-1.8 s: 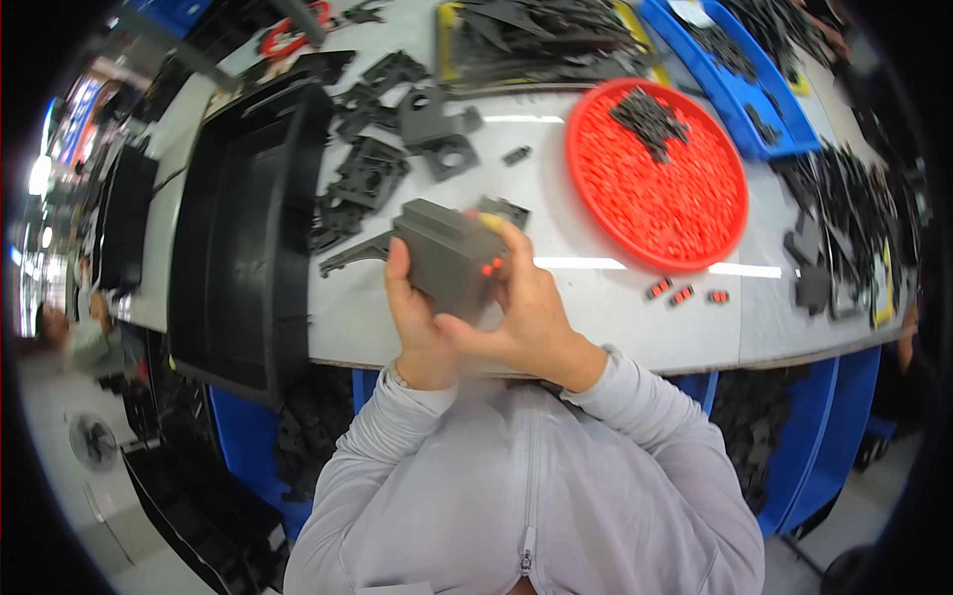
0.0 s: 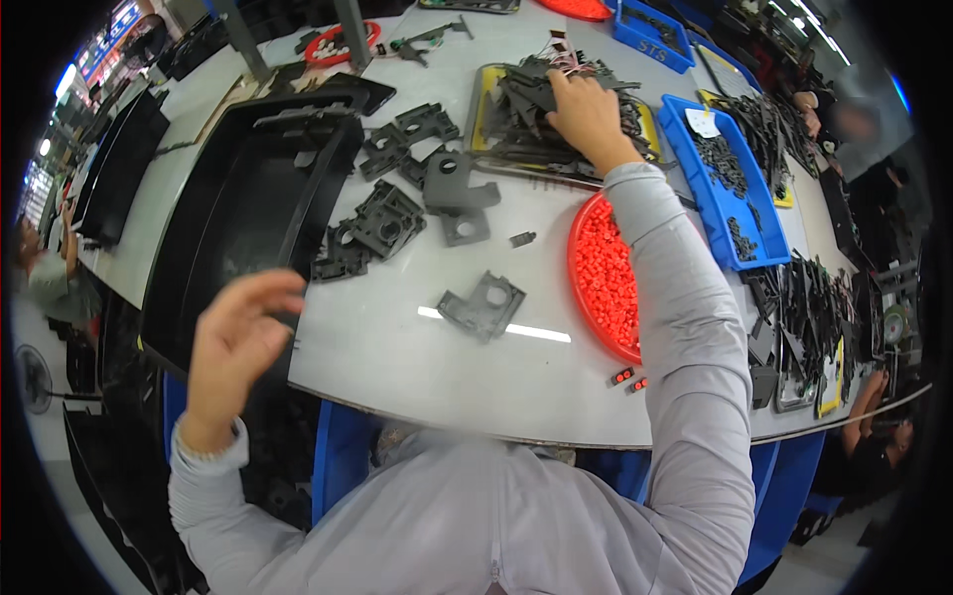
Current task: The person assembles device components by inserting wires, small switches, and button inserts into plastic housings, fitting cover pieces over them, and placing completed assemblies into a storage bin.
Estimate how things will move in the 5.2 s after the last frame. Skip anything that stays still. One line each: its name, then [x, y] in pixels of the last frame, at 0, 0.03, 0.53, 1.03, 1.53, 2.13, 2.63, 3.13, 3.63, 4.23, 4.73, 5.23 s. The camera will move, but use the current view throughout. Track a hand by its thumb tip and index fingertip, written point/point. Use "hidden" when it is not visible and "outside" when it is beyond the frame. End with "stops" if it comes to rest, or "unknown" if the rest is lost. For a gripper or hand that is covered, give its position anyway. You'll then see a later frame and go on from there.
gray plastic housing with round hole: [484, 306] [484, 306] [490, 306] [471, 316] [433, 294] [472, 351] [464, 362] [478, 356] [493, 349] [481, 350] [504, 362] [510, 385]
long gray arm with wired components: hidden hidden [556, 92] outside [738, 103] [502, 315] [497, 345] [504, 333] [491, 352] [455, 367] [437, 387] [462, 435]
left hand: [275, 317]/[281, 260] [294, 343]/[297, 287] [497, 349]/[490, 288] [474, 347]/[463, 288] [439, 325]/[433, 269] [488, 396]/[461, 311] [374, 311]/[518, 319] [499, 393]/[505, 290] [525, 388]/[505, 310] [504, 396]/[488, 310] [482, 428]/[482, 305] [510, 452]/[501, 331]
right hand: [545, 116]/[551, 79] [548, 111]/[551, 77] [543, 114]/[542, 83] [683, 3]/[684, 3] [754, 144]/[741, 126] [521, 336]/[522, 316] [533, 354]/[535, 337] [535, 357]/[543, 335] [520, 375]/[531, 351] [668, 298]/[668, 288] [626, 387]/[628, 373] [619, 385]/[615, 371]

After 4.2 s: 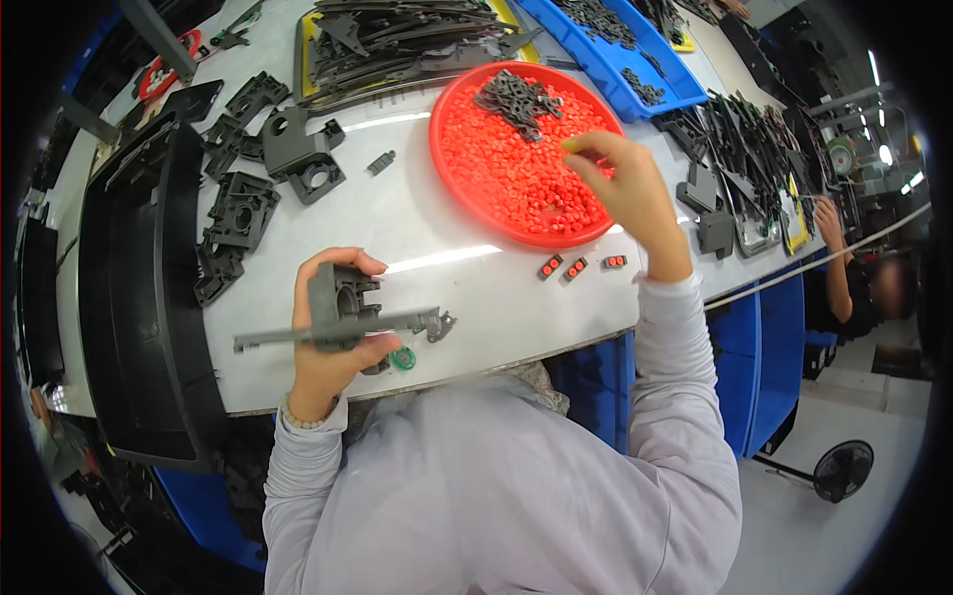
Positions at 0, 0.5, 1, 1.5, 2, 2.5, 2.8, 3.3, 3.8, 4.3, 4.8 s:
gray plastic housing with round hole: [343, 302] [341, 313] [344, 337] [338, 313] [349, 303] [335, 297] [329, 299] [322, 307] [318, 303] [322, 306] [328, 310]
long gray arm with wired components: [340, 329] [311, 363] [351, 408] [313, 362] [333, 334] [308, 312] [291, 306] [284, 320] [283, 318] [291, 334] [297, 356]
small insert with two red buttons: [551, 266] [544, 267] [530, 264] [407, 305] [397, 297] [385, 298] [378, 298] [373, 306] [369, 294] hidden hidden
left hand: [406, 340]/[354, 252] [376, 391]/[337, 250] [424, 406]/[348, 273] [361, 432]/[342, 229] [372, 404]/[360, 223] [351, 367]/[344, 225] [305, 356]/[334, 220] [321, 353]/[331, 225] [342, 299]/[320, 226] [335, 341]/[322, 224] [356, 359]/[329, 231]
right hand: [569, 167]/[567, 156] [560, 281]/[556, 265] [551, 280]/[541, 267] [453, 312]/[442, 304] [444, 318]/[430, 299] [423, 313]/[406, 295] [420, 323]/[402, 279] [414, 359]/[405, 345] [433, 318]/[432, 281] [413, 305]/[403, 280] [412, 311]/[412, 285]

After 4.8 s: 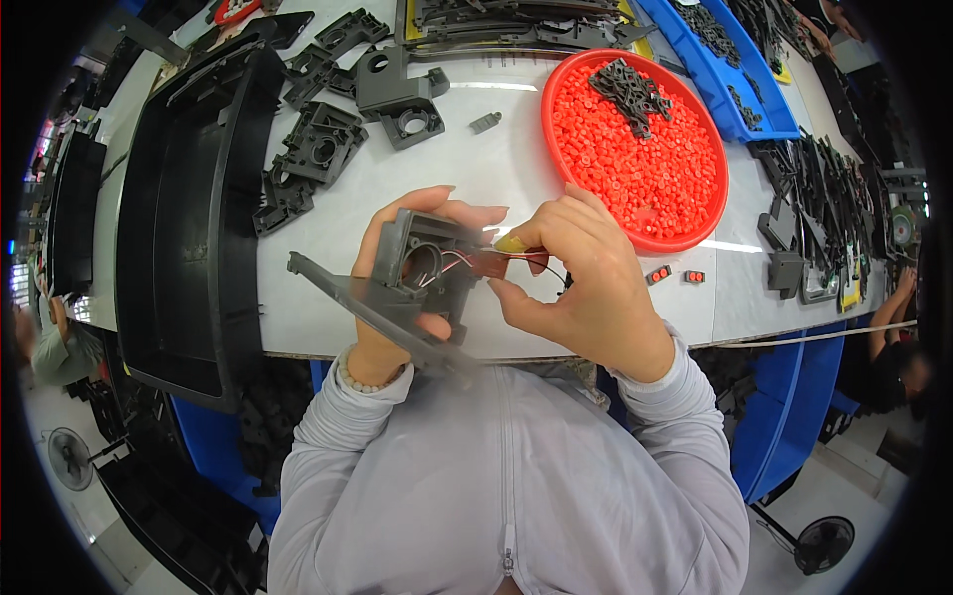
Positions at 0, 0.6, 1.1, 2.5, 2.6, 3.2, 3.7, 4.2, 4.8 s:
gray plastic housing with round hole: [427, 268] [425, 273] [435, 276] [445, 278] [445, 280] [446, 280] [404, 254] [418, 264] [432, 266]
long gray arm with wired components: [380, 312] [366, 319] [391, 322] [401, 259] [405, 260] [392, 243] [329, 258] [351, 281] [383, 296]
left hand: [458, 331]/[437, 180] [439, 345]/[429, 197] [474, 353]/[436, 200] [418, 324]/[466, 200] [414, 327]/[476, 210] [445, 257]/[462, 205] [395, 226]/[403, 168] [414, 238]/[412, 176] [436, 245]/[426, 192]
right hand: [508, 285]/[517, 258] [500, 275]/[505, 256] [494, 276]/[503, 257] [476, 292]/[471, 267] [464, 285]/[468, 264] [458, 249]/[464, 240] [550, 274]/[550, 264] [494, 298]/[498, 307] [469, 296]/[477, 310]

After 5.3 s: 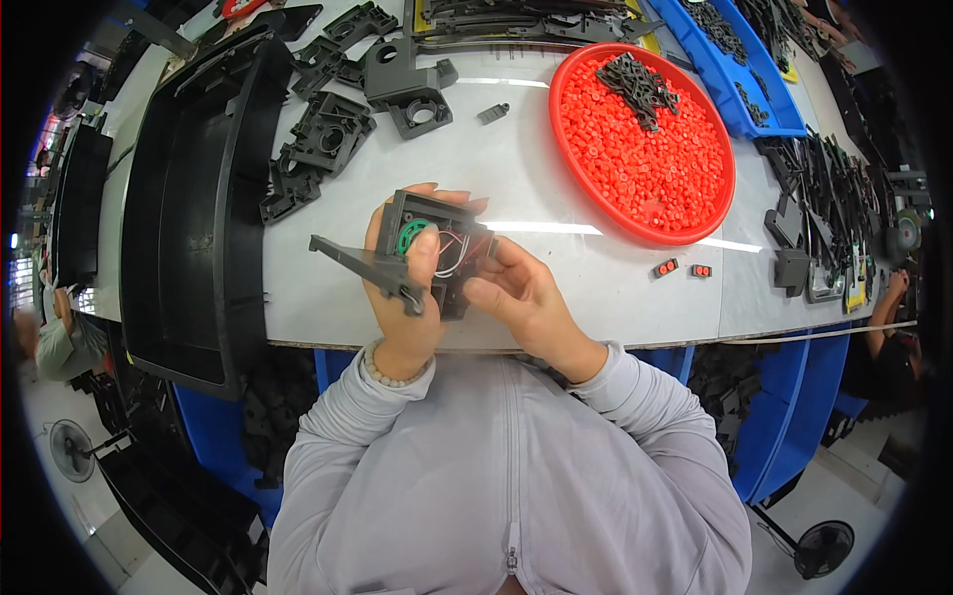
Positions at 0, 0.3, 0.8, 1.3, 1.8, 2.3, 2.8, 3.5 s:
gray plastic housing with round hole: [433, 250] [429, 240] [436, 237] [434, 235] [475, 241] [463, 249] [466, 248] [464, 239]
long gray arm with wired components: [372, 269] [369, 251] [365, 239] [354, 209] [407, 224] [398, 246] [427, 251] [404, 219]
gray plastic cover piece: [785, 223] [785, 223] [785, 223] [786, 224] [800, 211] [563, 268] [528, 308] [551, 252]
left hand: [425, 227]/[429, 187] [420, 215]/[424, 177] [422, 212]/[427, 173] [417, 203]/[440, 169] [458, 211]/[479, 178] [458, 225]/[468, 186] [472, 233]/[474, 188] [456, 215]/[471, 177]
right hand: [468, 288]/[457, 234] [472, 284]/[489, 210] [486, 287]/[482, 239] [790, 231]/[809, 235] [795, 197]/[817, 187] [570, 297]/[556, 213] [563, 324]/[508, 273] [572, 293]/[570, 180]

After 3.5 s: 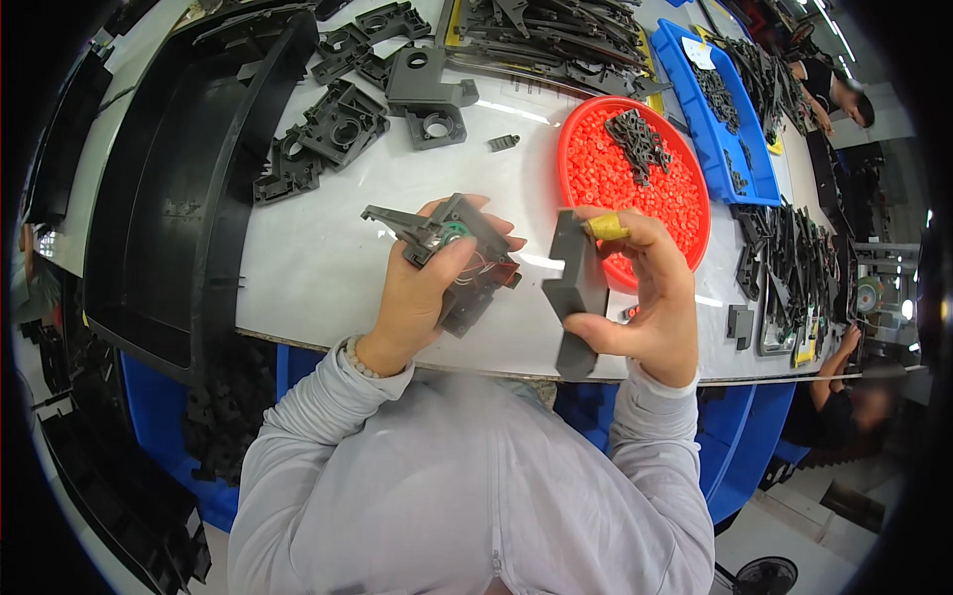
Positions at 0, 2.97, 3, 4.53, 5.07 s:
gray plastic housing with round hole: [465, 259] [440, 218] [439, 216] [244, 55] [241, 50]
long gray arm with wired components: [410, 229] [357, 196] [359, 193] [230, 40] [235, 34]
gray plastic cover piece: [576, 289] [445, 232] [443, 232] [242, 60] [241, 59]
left hand: [466, 236]/[479, 200] [397, 186]/[456, 175] [401, 185]/[461, 176] [231, 63]/[221, 49] [207, 162]/[216, 97]
right hand: [565, 325]/[584, 225] [450, 292]/[497, 199] [444, 295]/[500, 195] [609, 275]/[626, 222] [598, 3]/outside

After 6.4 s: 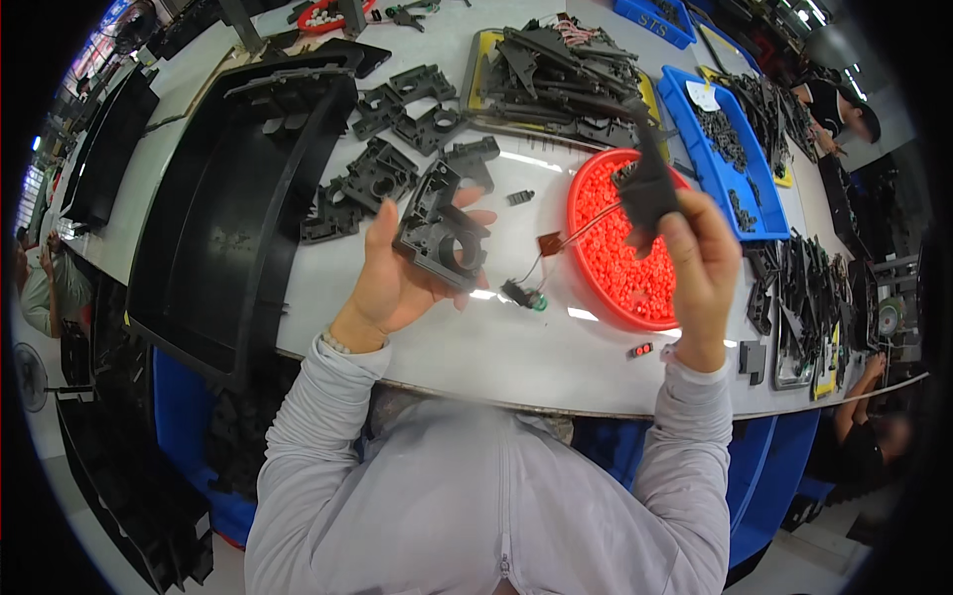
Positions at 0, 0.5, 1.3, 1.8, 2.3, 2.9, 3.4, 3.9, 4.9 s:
small insert with two red buttons: [640, 350] [640, 350] [640, 350] [640, 350] [640, 350] [640, 350] [630, 342] [602, 332] [510, 302]
gray plastic housing with round hole: [439, 231] [446, 254] [476, 325] [488, 298] [504, 305] [487, 295] [496, 294] [501, 300] [487, 294]
long gray arm with wired components: [649, 186] [518, 273] [495, 331] [514, 288] [500, 300] [478, 317] [482, 311] [487, 308] [462, 254]
left hand: [378, 190]/[473, 192] [443, 292]/[474, 228] [488, 309]/[523, 302] [500, 344]/[516, 241] [522, 356]/[531, 271] [507, 362]/[499, 232] [511, 365]/[513, 244] [505, 363]/[522, 240] [475, 315]/[500, 228]
right hand: [663, 216]/[652, 195] [546, 296]/[532, 283] [532, 338]/[526, 316] [545, 315]/[554, 294] [538, 318]/[546, 296] [662, 365]/[662, 346] [637, 359]/[637, 346] [557, 344]/[561, 339] [520, 325]/[519, 303]

